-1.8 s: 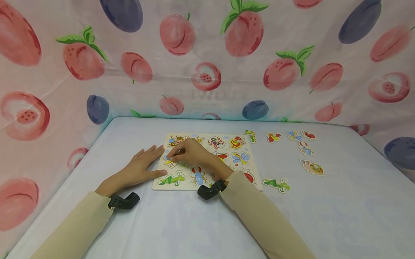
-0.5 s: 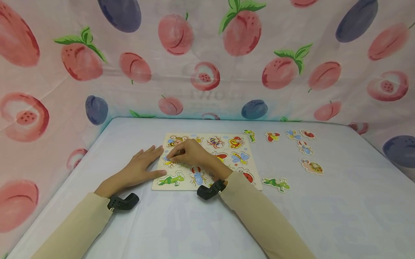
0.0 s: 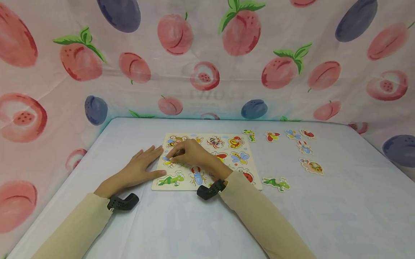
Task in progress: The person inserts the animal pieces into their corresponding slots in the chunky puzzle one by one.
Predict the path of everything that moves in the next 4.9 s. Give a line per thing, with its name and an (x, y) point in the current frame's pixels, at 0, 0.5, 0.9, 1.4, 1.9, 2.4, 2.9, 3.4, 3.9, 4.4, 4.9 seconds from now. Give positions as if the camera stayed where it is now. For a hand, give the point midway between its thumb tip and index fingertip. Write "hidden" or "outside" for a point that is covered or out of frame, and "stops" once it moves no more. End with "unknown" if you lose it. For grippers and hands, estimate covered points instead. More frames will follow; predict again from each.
right hand: (170, 159) (172, 152) (183, 142) (210, 130) (231, 124) (245, 125) (249, 132) (250, 134) (250, 133) (249, 132) (245, 131)

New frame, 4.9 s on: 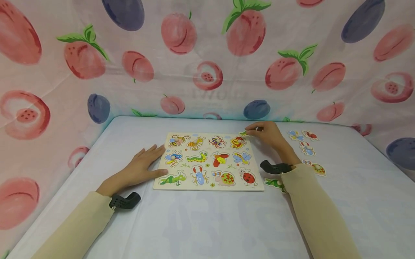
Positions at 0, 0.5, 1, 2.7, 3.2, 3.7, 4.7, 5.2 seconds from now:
green caterpillar puzzle piece: (245, 132) (237, 132) (229, 134) (199, 143) (194, 149) (193, 153) (195, 158) (195, 158)
right hand: (247, 131) (240, 129) (230, 131) (203, 142) (196, 147) (194, 151) (194, 155) (194, 156)

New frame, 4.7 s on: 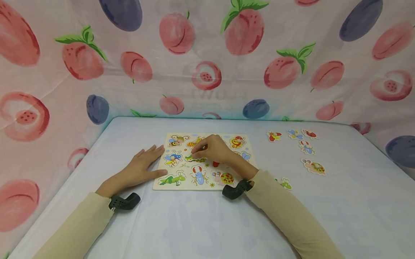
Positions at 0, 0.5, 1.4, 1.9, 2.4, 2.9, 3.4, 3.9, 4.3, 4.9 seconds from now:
right hand: (193, 155) (194, 156) (194, 157) (194, 156) (194, 158) (195, 157) (196, 157) (196, 158) (201, 151) (220, 135)

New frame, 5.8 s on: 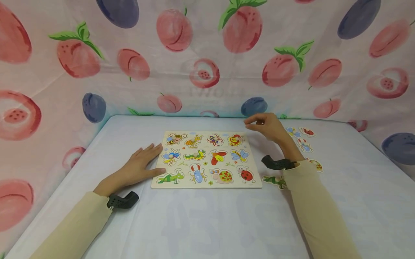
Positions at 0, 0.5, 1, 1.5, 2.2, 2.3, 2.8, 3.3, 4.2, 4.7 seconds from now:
red and yellow firefly puzzle piece: (272, 135) (272, 135) (272, 135) (272, 134) (272, 135) (272, 135) (268, 133) (265, 133) (255, 131) (249, 133)
right hand: (247, 124) (259, 124) (267, 128) (271, 132) (272, 132) (273, 132) (270, 130) (267, 130) (257, 128) (251, 130)

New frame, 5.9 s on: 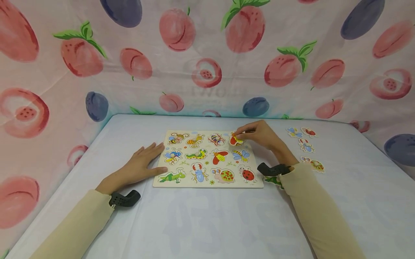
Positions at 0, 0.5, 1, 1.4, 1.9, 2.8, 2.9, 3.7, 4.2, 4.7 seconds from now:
red and yellow firefly puzzle piece: (236, 140) (230, 143) (224, 151) (221, 154) stops
right hand: (237, 136) (231, 138) (224, 146) (221, 149) (219, 152) (218, 154) (218, 155) (218, 155) (218, 156) (220, 151)

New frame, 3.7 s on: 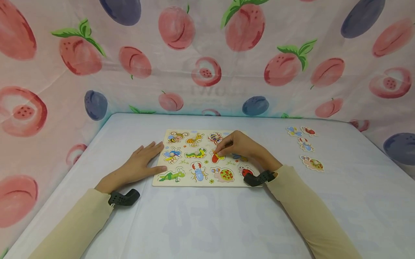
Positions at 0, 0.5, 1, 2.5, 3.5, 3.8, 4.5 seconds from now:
right hand: (217, 154) (218, 154) (219, 150) (273, 117) (292, 124) (295, 127) (294, 131)

